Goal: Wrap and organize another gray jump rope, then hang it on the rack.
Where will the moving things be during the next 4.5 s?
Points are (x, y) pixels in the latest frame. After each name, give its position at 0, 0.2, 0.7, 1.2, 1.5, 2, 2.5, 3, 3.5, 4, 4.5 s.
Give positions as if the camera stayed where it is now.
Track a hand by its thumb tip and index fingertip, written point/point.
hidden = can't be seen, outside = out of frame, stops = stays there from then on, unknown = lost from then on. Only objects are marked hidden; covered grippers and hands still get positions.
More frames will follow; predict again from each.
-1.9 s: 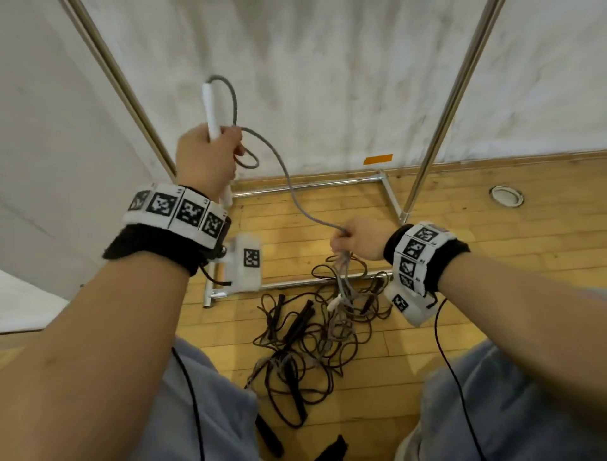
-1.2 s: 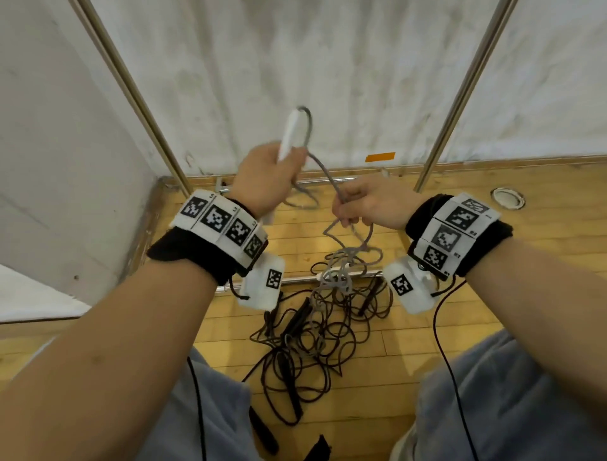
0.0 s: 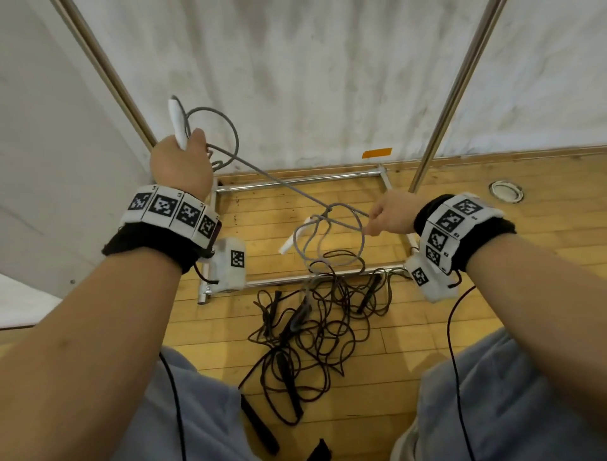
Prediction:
gray jump rope with white handles: (285, 184) (276, 188) (270, 150) (283, 199) (298, 194) (307, 197) (311, 206) (301, 212) (304, 196) (322, 222) (284, 200)
left hand: (194, 128)/(197, 158) (196, 116)/(203, 144) (240, 95)/(247, 120) (292, 164)/(286, 174) (296, 142)/(280, 171) (261, 143)/(240, 133) (292, 158)/(274, 181) (302, 173)/(293, 185) (268, 118)/(261, 148) (341, 195)/(329, 216) (232, 133)/(228, 159)
right hand: (359, 228)/(371, 235) (374, 247)/(396, 245) (282, 250)/(287, 260) (299, 202)/(304, 218) (308, 212)/(320, 223) (311, 204)/(311, 220) (315, 238)/(320, 243) (317, 212)/(325, 230) (325, 245)/(331, 259) (325, 203)/(331, 221) (343, 222)/(346, 229)

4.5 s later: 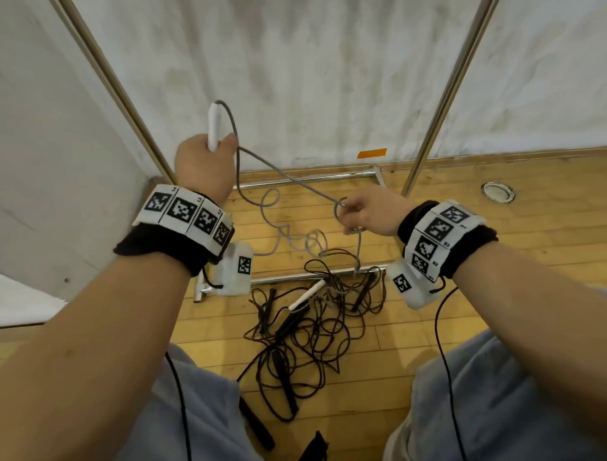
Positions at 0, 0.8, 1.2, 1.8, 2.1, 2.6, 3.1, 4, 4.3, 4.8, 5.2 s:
gray jump rope with white handles: (280, 198) (284, 202) (317, 216) (283, 184) (328, 203) (325, 201) (293, 189) (316, 206) (295, 191) (312, 193) (304, 182)
left hand: (229, 132)/(225, 157) (238, 136)/(243, 152) (325, 191)/(313, 208) (250, 141)/(248, 143) (334, 193)/(329, 190) (323, 208)/(315, 224) (287, 152)/(293, 163) (322, 212)/(321, 220) (300, 167)/(300, 181) (329, 200)/(329, 201) (308, 166)/(311, 174)
right hand: (338, 220)/(341, 226) (337, 224)/(336, 225) (324, 203)/(322, 208) (335, 172)/(337, 194) (334, 148)/(336, 170) (382, 118)/(378, 140) (341, 182)/(339, 175) (346, 136)/(336, 155) (294, 218)/(295, 226) (351, 121)/(340, 159) (305, 221)/(304, 228)

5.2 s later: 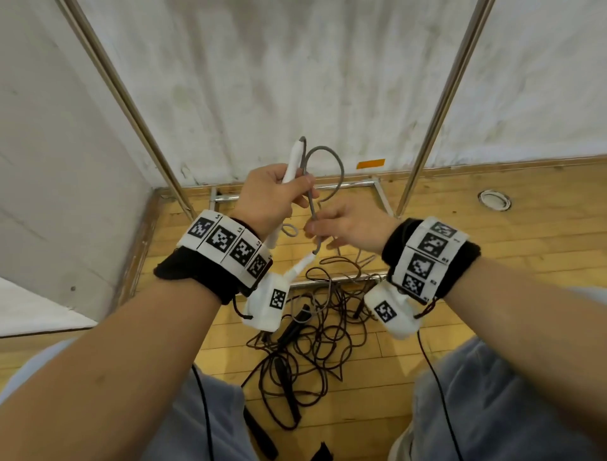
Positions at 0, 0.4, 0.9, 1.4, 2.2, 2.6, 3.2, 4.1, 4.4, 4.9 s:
gray jump rope with white handles: (306, 190) (310, 201) (310, 201) (315, 180) (299, 149) (276, 150) (228, 148) (319, 219) (327, 210) (291, 164)
left hand: (310, 175)/(313, 183) (318, 222)/(313, 212) (310, 211)/(309, 219) (298, 199)/(299, 188) (301, 158)/(295, 163) (280, 146)/(284, 152) (232, 136)/(234, 142) (293, 235)/(294, 235) (294, 228)/(304, 226) (288, 185)/(278, 170)
right hand: (307, 227)/(306, 234) (334, 172)/(329, 181) (320, 167)/(317, 197) (342, 140)/(346, 170) (316, 179)/(315, 191) (305, 184)/(303, 207) (288, 216)/(305, 235) (307, 178)/(321, 191) (331, 164)/(343, 186) (306, 192)/(304, 214)

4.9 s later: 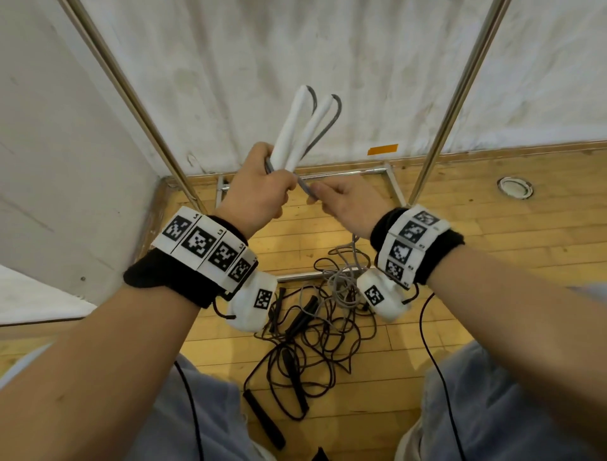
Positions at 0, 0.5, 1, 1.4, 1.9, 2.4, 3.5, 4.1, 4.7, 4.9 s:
gray jump rope with white handles: (297, 152) (301, 182) (311, 204) (339, 211) (303, 160) (291, 177) (338, 195) (299, 146) (292, 157) (293, 174)
left hand: (293, 175)/(283, 159) (291, 207)/(275, 185) (281, 217)/(277, 205) (312, 233)/(311, 224) (302, 178)/(281, 161) (265, 189)/(267, 177) (332, 200)/(323, 207) (286, 140)/(288, 142) (291, 156)/(281, 147) (291, 177)/(276, 164)
right hand: (312, 182)/(311, 206) (297, 208)/(299, 229) (319, 196)/(343, 213) (337, 173)/(357, 190) (306, 184)/(306, 216) (302, 205)/(322, 221) (348, 180)/(337, 192) (298, 190)/(307, 210) (316, 192)/(304, 200) (300, 207)/(313, 222)

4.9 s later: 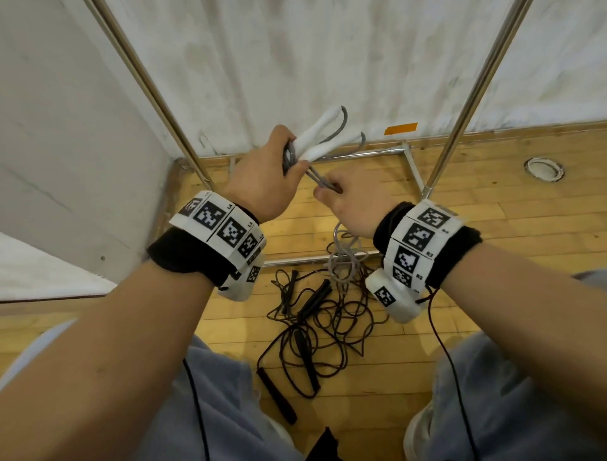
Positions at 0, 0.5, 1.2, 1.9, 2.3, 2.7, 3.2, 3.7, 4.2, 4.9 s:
gray jump rope with white handles: (308, 152) (314, 184) (360, 192) (349, 121) (309, 147) (314, 178) (355, 207) (351, 165) (338, 139) (321, 140)
left hand: (306, 156)/(290, 142) (305, 193)/(299, 183) (358, 201)/(344, 202) (344, 123)/(336, 125) (306, 149)/(292, 135) (301, 187)/(293, 170) (354, 218)/(334, 213) (339, 176)/(348, 173) (331, 150)/(327, 149) (323, 130)/(319, 152)
right hand: (314, 188)/(328, 203) (323, 181)/(331, 201) (361, 149)/(361, 166) (327, 180)/(320, 195) (320, 176)/(344, 203) (337, 178)/(348, 192) (352, 166)/(378, 172) (375, 157)/(366, 172) (338, 169)/(346, 184) (303, 201)/(304, 168)

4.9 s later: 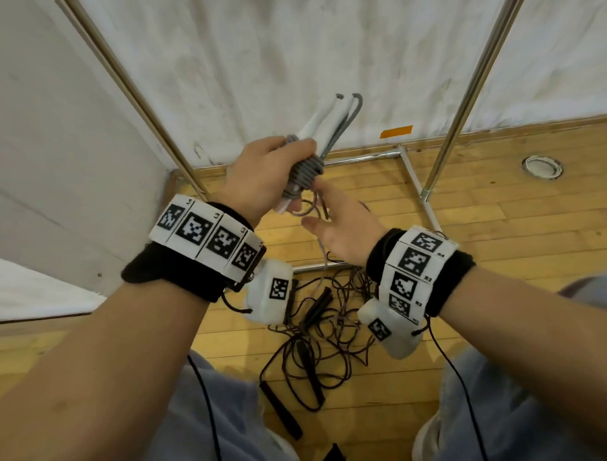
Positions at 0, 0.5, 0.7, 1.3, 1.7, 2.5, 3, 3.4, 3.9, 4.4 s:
gray jump rope with white handles: (313, 152) (294, 145) (291, 163) (339, 210) (351, 203) (314, 128) (313, 151) (309, 175) (320, 208) (342, 202)
left hand: (314, 142)/(311, 165) (296, 146)/(287, 140) (293, 170)/(276, 159) (338, 223)/(338, 198) (350, 216)/(345, 202) (320, 134)/(308, 113) (319, 158)/(306, 141) (315, 184)/(308, 166) (324, 222)/(317, 205) (350, 215)/(345, 200)
right hand: (298, 214)/(298, 180) (328, 195)/(324, 202) (327, 192)/(335, 210) (336, 173)/(346, 190) (345, 156)/(360, 173) (316, 158)/(319, 176) (317, 180)/(325, 199) (328, 198)/(346, 219) (323, 198)/(337, 209) (325, 177)/(346, 186)

